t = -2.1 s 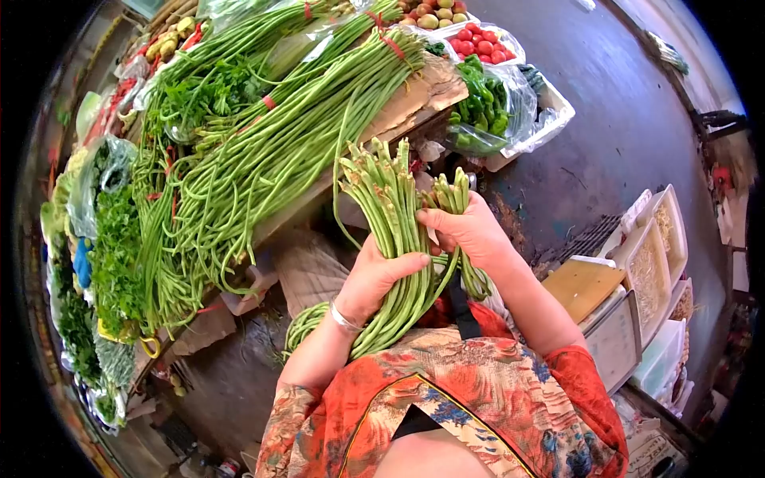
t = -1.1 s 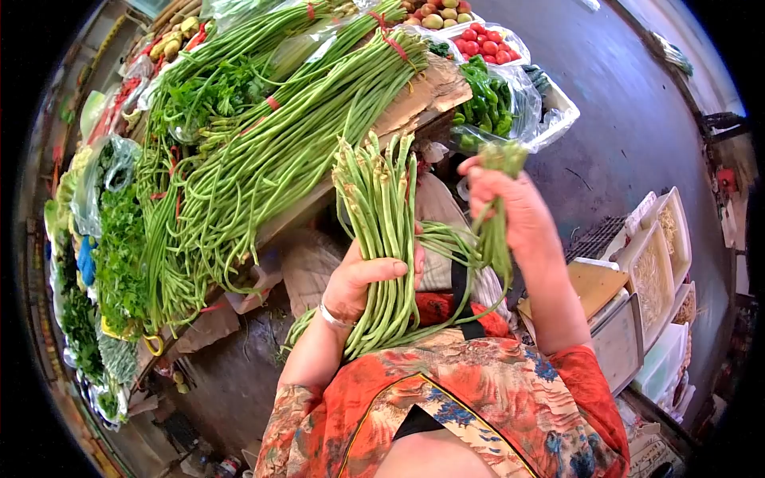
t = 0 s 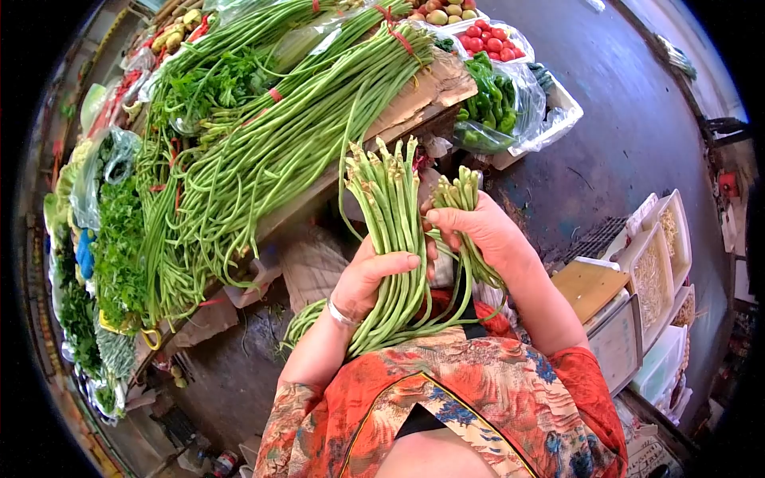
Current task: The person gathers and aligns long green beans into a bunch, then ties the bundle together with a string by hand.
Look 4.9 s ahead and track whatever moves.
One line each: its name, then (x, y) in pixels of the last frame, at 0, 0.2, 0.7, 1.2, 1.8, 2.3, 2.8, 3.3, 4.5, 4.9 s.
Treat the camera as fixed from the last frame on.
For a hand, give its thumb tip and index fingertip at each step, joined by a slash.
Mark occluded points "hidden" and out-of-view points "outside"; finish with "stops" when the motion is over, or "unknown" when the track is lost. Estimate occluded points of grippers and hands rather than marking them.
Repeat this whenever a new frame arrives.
large bunch of long green beans: (399, 275) (402, 275) (396, 271) (403, 273) (383, 271) (219, 329) (302, 321) (368, 297) (374, 276) (374, 277)
smaller bunch of long green beans: (473, 257) (471, 258) (475, 252) (474, 248) (463, 243) (514, 258) (454, 269) (441, 249) (445, 238) (445, 235)
left hand: (415, 258)/(424, 223) (422, 259)/(430, 226) (418, 253)/(420, 222) (430, 255)/(433, 218) (396, 242)/(393, 210) (190, 328)/(170, 276) (327, 341)/(329, 284) (394, 305)/(404, 247) (393, 273)/(394, 234) (390, 278)/(395, 228)
right hand: (435, 214)/(432, 205) (427, 221)/(428, 207) (460, 193)/(454, 188) (445, 192)/(443, 186) (470, 194)/(461, 196) (615, 195)/(587, 193) (450, 188)/(433, 179) (416, 200)/(410, 191) (434, 181)/(431, 173) (443, 175)/(438, 172)

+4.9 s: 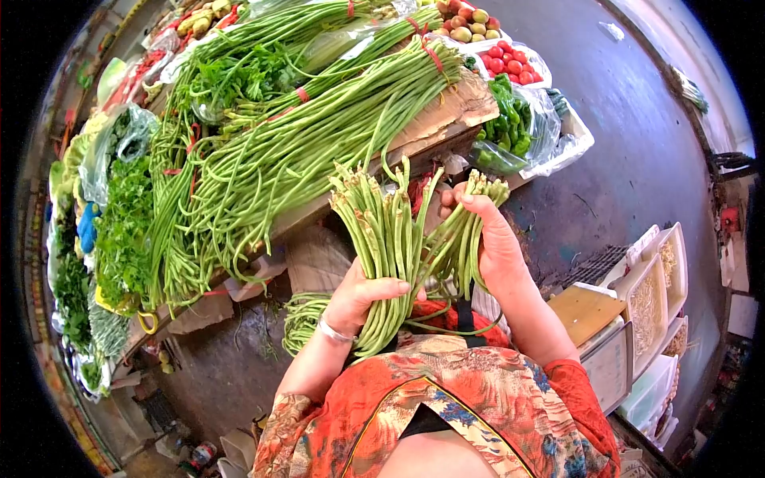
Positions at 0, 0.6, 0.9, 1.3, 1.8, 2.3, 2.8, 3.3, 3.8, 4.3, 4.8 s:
large bunch of long green beans: (391, 284) (399, 284) (403, 284) (389, 282) (397, 284) (403, 284) (407, 284) (408, 285) (403, 287) (401, 285) (412, 283)
left hand: (407, 287)/(414, 240) (412, 288)/(422, 245) (420, 284)/(431, 240) (402, 278)/(415, 237) (418, 279)/(426, 238) (423, 278)/(430, 247) (424, 276)/(430, 247) (429, 280)/(432, 242) (427, 278)/(432, 243) (422, 276)/(421, 240) (437, 278)/(438, 231)
right hand: (465, 194)/(460, 191) (461, 193)/(440, 186) (463, 192)/(438, 186) (459, 195)/(455, 187) (449, 210)/(440, 197) (458, 211)/(451, 200) (462, 224)/(451, 213) (444, 221)/(440, 198) (448, 223)/(447, 205) (445, 215)/(447, 199) (448, 224)/(440, 197)

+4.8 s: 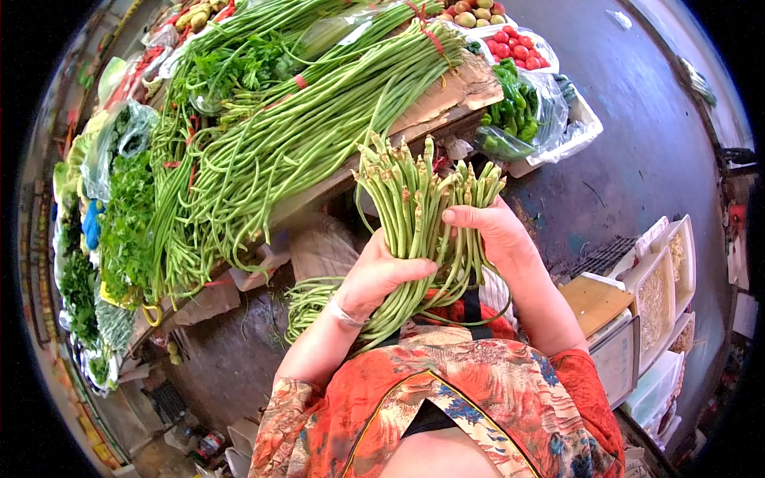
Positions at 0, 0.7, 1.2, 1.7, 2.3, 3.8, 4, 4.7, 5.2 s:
large bunch of long green beans: (410, 272) (399, 267) (404, 268) (406, 265) (392, 261) (399, 259) (405, 262) (397, 262) (396, 256)
left hand: (436, 267)/(438, 218) (421, 258)/(433, 220) (427, 261)/(430, 217) (430, 266)/(439, 220) (417, 254)/(412, 224) (426, 262)/(430, 225) (431, 266)/(434, 223) (428, 255)/(423, 221) (425, 247)/(422, 216)
right hand: (448, 211)/(440, 182) (447, 206)/(445, 191) (445, 207)/(446, 184) (463, 185)/(456, 167) (459, 188)/(453, 167) (445, 203)/(445, 186) (449, 196)/(450, 183) (442, 198)/(444, 178) (428, 208)/(422, 179)

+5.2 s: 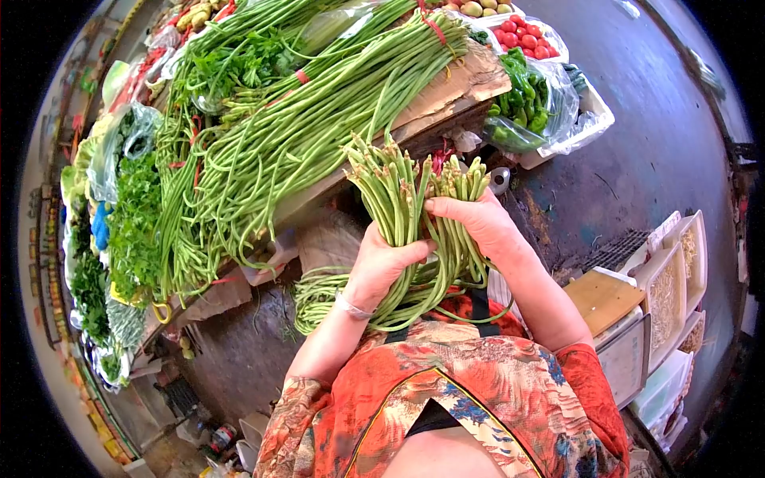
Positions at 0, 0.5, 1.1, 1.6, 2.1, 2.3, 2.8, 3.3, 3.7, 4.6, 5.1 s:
large bunch of long green beans: (400, 253) (395, 255) (401, 259) (396, 251) (266, 293) (235, 342) (106, 397) (195, 179) (194, 161) stops
smaller bunch of long green beans: (457, 249) (454, 257) (467, 245) (461, 246) (434, 268) (438, 260) (435, 249) (448, 244) (441, 232) (433, 249) (429, 257)
left hand: (430, 244)/(427, 213) (425, 239)/(419, 213) (429, 251)/(433, 217) (419, 238)/(414, 223) (176, 301)/(172, 296) (135, 370)/(139, 372) unknown
right hand: (432, 204)/(427, 174) (432, 218)/(425, 188) (460, 195)/(462, 183) (477, 205)/(472, 194) (500, 178)/(497, 175) (502, 164)/(498, 158) (517, 155)/(514, 153) (541, 178)/(536, 171) (512, 168)/(508, 159) (430, 253)/(453, 149) (452, 288)/(427, 159)

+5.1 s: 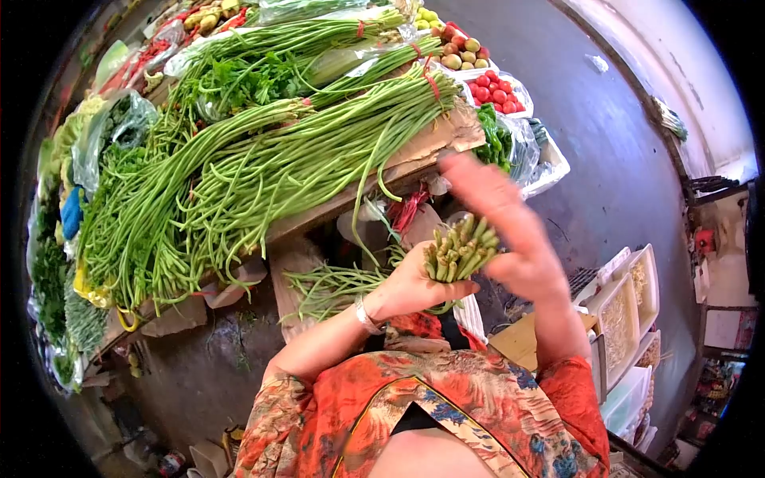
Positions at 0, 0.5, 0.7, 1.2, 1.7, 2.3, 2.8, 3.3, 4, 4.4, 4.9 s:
smaller bunch of long green beans: (424, 275) (402, 281) (399, 280) (354, 275) (121, 379) (138, 400) (153, 392) (175, 385) (270, 335) (309, 374) (338, 359)
left hand: (472, 291)/(479, 248) (463, 315)/(473, 272) (461, 330)/(475, 292) (370, 291)/(366, 272) unknown
right hand: (465, 283)/(442, 195) (428, 283)/(405, 258) (425, 282)/(416, 273) (492, 218)/(467, 183) (436, 215)/(424, 210) (411, 226)/(400, 222) (396, 235)/(385, 232) (386, 245)/(377, 242) (307, 395)/(236, 278) (309, 363)/(280, 339) (334, 329)/(319, 310)

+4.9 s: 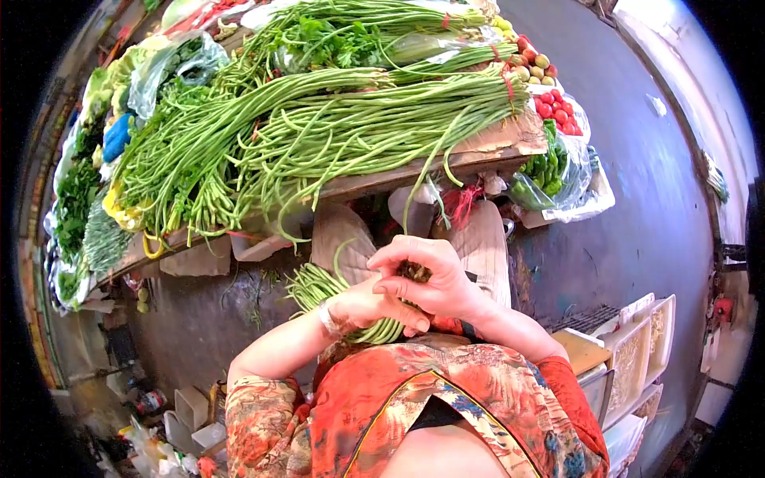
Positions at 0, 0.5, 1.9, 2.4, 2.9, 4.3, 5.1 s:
smaller bunch of long green beans: (377, 320) (383, 321) (391, 306) (383, 316) (387, 312) (254, 274) (398, 283)
red tying string: hidden hidden hidden hidden hidden (475, 208) (427, 243)
left hand: (427, 322)/(421, 318) (429, 315)/(424, 315) (438, 295)/(444, 274) (425, 317)/(433, 310) (432, 317)/(437, 308) (276, 285)/(269, 272) (451, 287)/(455, 276)
right hand: (381, 288)/(373, 264) (414, 319)/(390, 230) (440, 264)/(446, 263) (403, 305)/(386, 263) (410, 267)/(402, 252) (478, 213)/(475, 214) (482, 282)/(477, 282)

